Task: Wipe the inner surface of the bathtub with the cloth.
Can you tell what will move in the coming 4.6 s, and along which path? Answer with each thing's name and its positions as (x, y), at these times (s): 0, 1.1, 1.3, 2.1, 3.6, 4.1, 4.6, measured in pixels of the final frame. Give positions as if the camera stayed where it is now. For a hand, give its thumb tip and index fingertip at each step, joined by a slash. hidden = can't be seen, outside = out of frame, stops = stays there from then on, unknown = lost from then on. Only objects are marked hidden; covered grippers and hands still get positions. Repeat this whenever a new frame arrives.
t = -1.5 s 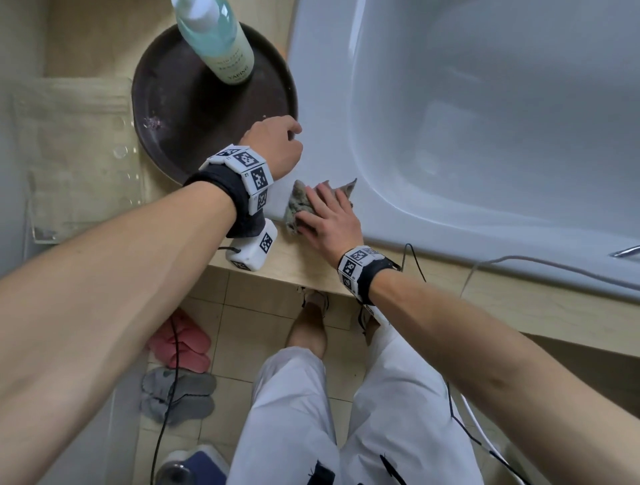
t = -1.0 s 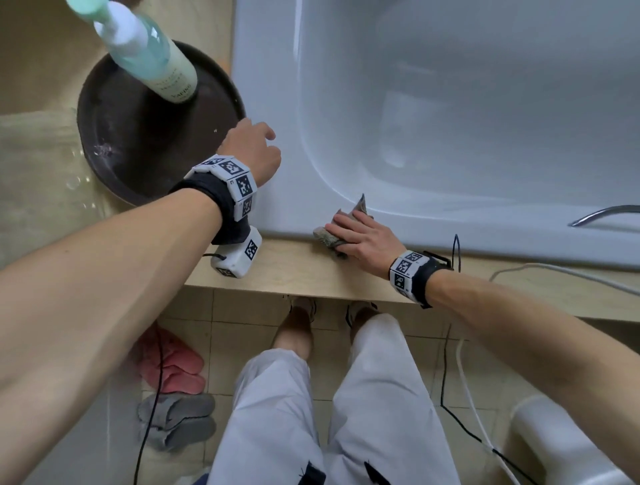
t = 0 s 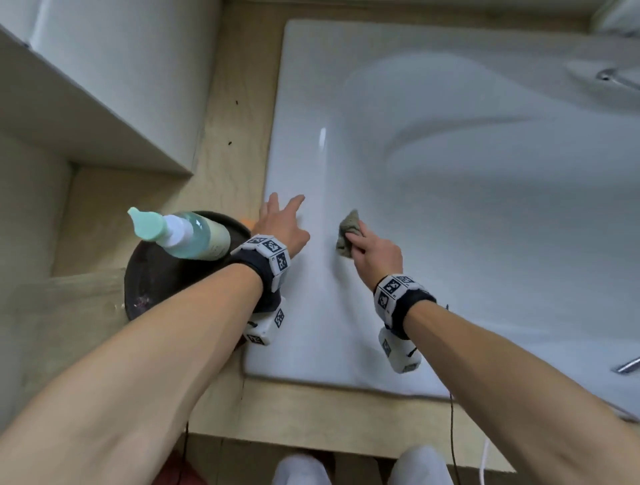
grey cleaning cloth: (348, 232) (399, 34) (366, 34) (361, 29) (284, 170) (290, 169) (324, 77)
left hand: (298, 231)/(299, 194) (341, 106)/(319, 66) (341, 106)/(320, 66) (310, 103)/(300, 70) (259, 107)/(272, 95) (285, 106)/(284, 86) (315, 90)/(306, 64)
right hand: (353, 245)/(342, 238) (404, 39)/(406, 23) (374, 39)/(370, 24) (367, 37)/(367, 24) (287, 183)/(282, 170) (294, 184)/(287, 174) (329, 91)/(323, 77)

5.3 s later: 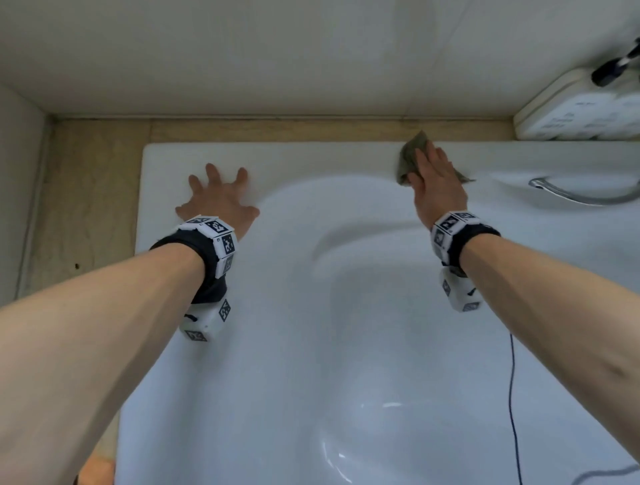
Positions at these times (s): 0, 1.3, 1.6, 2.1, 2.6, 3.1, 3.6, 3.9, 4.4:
grey cleaning cloth: (415, 160) (171, 430) outside outside outside outside outside outside (402, 460)
left hand: (253, 207)/(242, 171) (104, 388)/(127, 376) outside/(114, 422) outside outside outside outside outside (345, 442)/(332, 406)
right hand: (413, 173)/(417, 149) (185, 450)/(168, 427) outside outside outside outside outside outside (406, 471)/(393, 460)

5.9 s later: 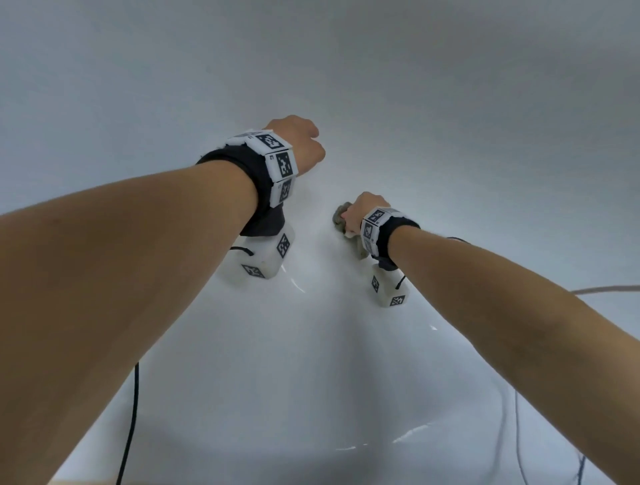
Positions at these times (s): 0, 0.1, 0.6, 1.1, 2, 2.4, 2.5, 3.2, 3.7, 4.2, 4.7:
grey cleaning cloth: (344, 220) (326, 217) (288, 247) (312, 289) (285, 319) (279, 231) (290, 190) outside outside outside outside
left hand: (318, 148)/(315, 128) (316, 142)/(314, 125) (309, 167)/(312, 144) (300, 208)/(300, 178) (234, 218)/(240, 193) (262, 183)/(262, 155) (255, 148)/(254, 120) outside outside outside outside
right hand: (347, 217)/(356, 221) (329, 218)/(337, 219) (304, 255)/(283, 247) (333, 286)/(312, 285) (307, 333)/(272, 317) (294, 235)/(269, 221) (299, 205)/(287, 182) (204, 30)/outside outside outside outside

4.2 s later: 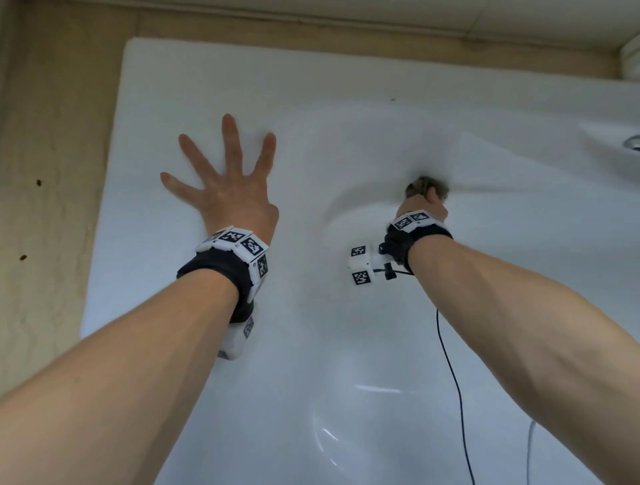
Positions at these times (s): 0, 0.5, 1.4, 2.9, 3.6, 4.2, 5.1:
grey cleaning cloth: (426, 187) (338, 189) outside outside outside hidden hidden
left hand: (254, 197)/(269, 130) (255, 199)/(272, 132) (304, 321)/(297, 270) outside outside unknown
right hand: (416, 190)/(428, 185) (328, 198)/(345, 181) outside outside outside unknown

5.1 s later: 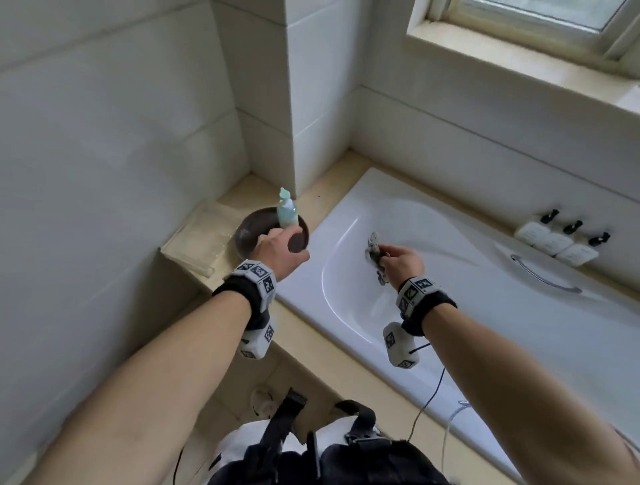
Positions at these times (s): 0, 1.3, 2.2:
grey cleaning cloth: (376, 255) (263, 217) (260, 233)
left hand: (307, 254)/(301, 231) (216, 217)/(217, 212) (223, 226)/(225, 219)
right hand: (384, 264)/(375, 248) (265, 222)/(266, 216) (264, 232)/(268, 228)

